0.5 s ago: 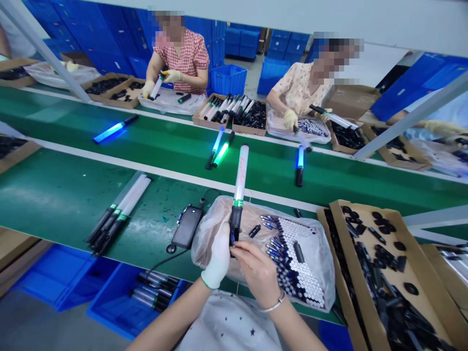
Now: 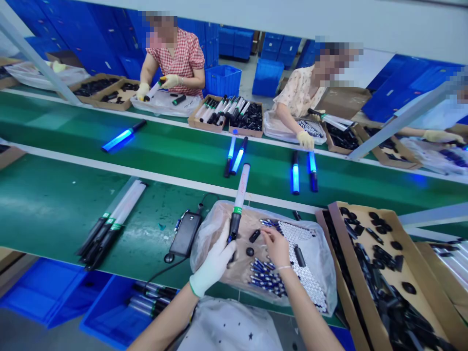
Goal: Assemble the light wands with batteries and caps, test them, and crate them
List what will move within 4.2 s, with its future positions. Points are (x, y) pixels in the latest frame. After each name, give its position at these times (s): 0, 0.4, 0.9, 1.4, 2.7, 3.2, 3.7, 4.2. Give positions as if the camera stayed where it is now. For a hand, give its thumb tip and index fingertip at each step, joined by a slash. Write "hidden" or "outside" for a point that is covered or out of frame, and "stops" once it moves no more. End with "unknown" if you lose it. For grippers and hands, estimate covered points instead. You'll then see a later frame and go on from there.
light wand with black handle: (238, 205) (241, 199) (249, 202) (239, 209) (229, 220) (230, 224) (232, 229) (333, 235)
small blue battery: hidden (263, 227) (241, 242) hidden hidden hidden hidden hidden
small blue battery: hidden hidden hidden (263, 223) (227, 245) (219, 251) hidden hidden
left hand: (237, 242)/(227, 220) (235, 236)/(229, 217) (234, 237)/(235, 221) (236, 241)/(234, 223) (221, 235)/(234, 237) unknown
right hand: (259, 233)/(256, 232) (264, 229)/(260, 226) (244, 235)/(244, 231) (266, 229)/(263, 223) (234, 242)/(230, 238) (224, 255)/(220, 248) (227, 255)/(232, 243) (316, 300)/(311, 292)

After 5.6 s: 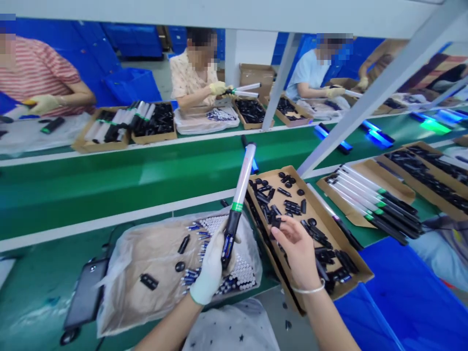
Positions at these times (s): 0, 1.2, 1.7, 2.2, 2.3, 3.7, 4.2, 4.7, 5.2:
light wand with black handle: (238, 206) (90, 214) (39, 215) (31, 233) stops
light wand with black handle: hidden hidden hidden outside outside hidden (28, 276) outside (78, 265)
light wand with black handle: hidden hidden hidden outside (18, 336) (57, 300) stops
small blue battery: hidden hidden hidden hidden hidden (190, 240) outside outside hidden
left hand: (223, 233)/(231, 222) (113, 238)/(124, 223) (112, 217)/(113, 216) outside outside unknown
right hand: (275, 228)/(278, 219) (126, 276)/(154, 249) unknown

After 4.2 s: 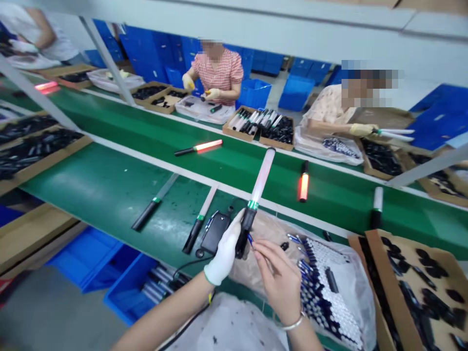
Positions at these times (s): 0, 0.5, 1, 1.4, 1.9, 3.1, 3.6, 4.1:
light wand with black handle: (254, 203) (236, 203) (255, 210) (266, 207) (267, 212) hidden (301, 230) (338, 232)
small blue battery: (250, 239) (224, 252) hidden hidden hidden hidden hidden hidden
small blue battery: hidden hidden (302, 241) (283, 240) hidden hidden hidden hidden
left hand: (239, 224)/(243, 209) (223, 232)/(228, 214) (247, 239)/(245, 218) (255, 229)/(256, 214) (260, 237)/(255, 220) unknown
right hand: (259, 256)/(251, 248) (229, 262)/(217, 261) (302, 248)/(296, 240) (288, 238)/(286, 234) (272, 240)/(274, 232) (272, 247)/(270, 240) (313, 273)/(316, 259) outside

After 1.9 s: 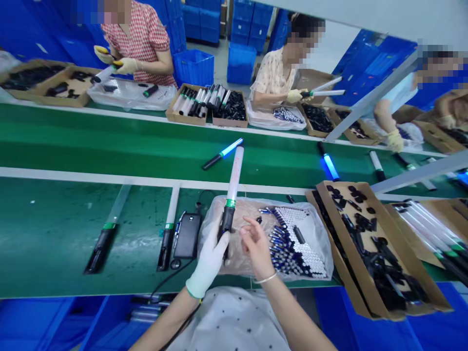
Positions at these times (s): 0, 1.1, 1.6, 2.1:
light wand with black handle: (231, 202) hidden (266, 209) (296, 198)
right hand: (242, 228)/(243, 218) (242, 235)/(240, 229) (281, 246)/(283, 230) (395, 234)/(381, 230)

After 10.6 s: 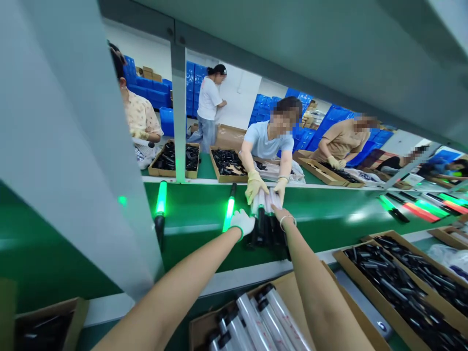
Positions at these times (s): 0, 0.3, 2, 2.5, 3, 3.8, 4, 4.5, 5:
bundle of light wands: (265, 216) (282, 211) hidden hidden hidden hidden hidden hidden hidden
left hand: (258, 217)/(253, 212) (262, 266)/(260, 246) unknown
right hand: (270, 204)/(276, 207) (293, 208)/(300, 210) unknown

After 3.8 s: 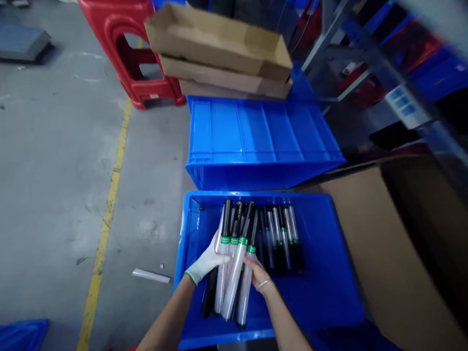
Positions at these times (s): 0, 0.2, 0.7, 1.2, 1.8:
left hand: (231, 258)/(227, 225) (230, 269)/(224, 216) unknown

